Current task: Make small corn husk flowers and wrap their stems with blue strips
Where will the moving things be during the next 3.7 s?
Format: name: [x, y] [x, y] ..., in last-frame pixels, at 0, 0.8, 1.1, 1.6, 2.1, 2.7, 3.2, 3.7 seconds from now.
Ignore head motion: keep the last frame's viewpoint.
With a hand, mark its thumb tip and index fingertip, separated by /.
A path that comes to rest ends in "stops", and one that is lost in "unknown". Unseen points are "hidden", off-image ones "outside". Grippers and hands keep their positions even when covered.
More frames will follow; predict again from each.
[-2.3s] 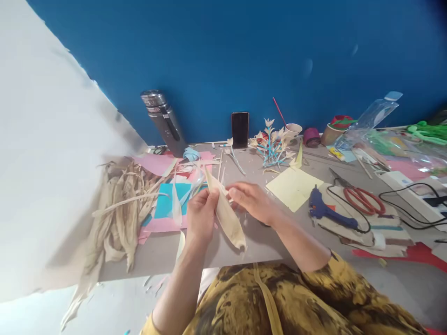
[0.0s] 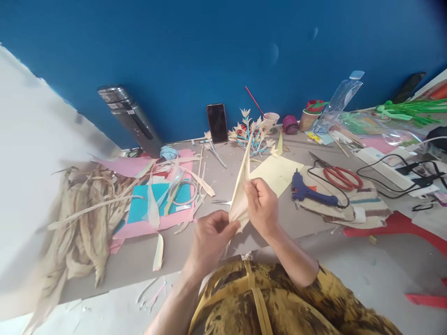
pale corn husk leaf: [241, 192] [231, 209] [225, 199] [243, 192] [249, 188] [230, 225] [233, 231] [230, 215]
tapered corn husk piece: hidden hidden hidden [193, 215] [142, 156] [185, 181] stops
left hand: [240, 221]/[235, 228] [219, 233]/[223, 259] [227, 230]/[231, 248] [183, 259]/[187, 259] [166, 195]/[159, 198] [232, 202]/[230, 217] [244, 215]/[242, 222] [235, 212]/[235, 220]
right hand: [249, 182]/[251, 195] [248, 228]/[250, 246] [243, 221]/[242, 239] [244, 195]/[249, 202] [251, 192]/[253, 206] [236, 210]/[236, 216] [239, 199]/[240, 218] [234, 208]/[234, 212]

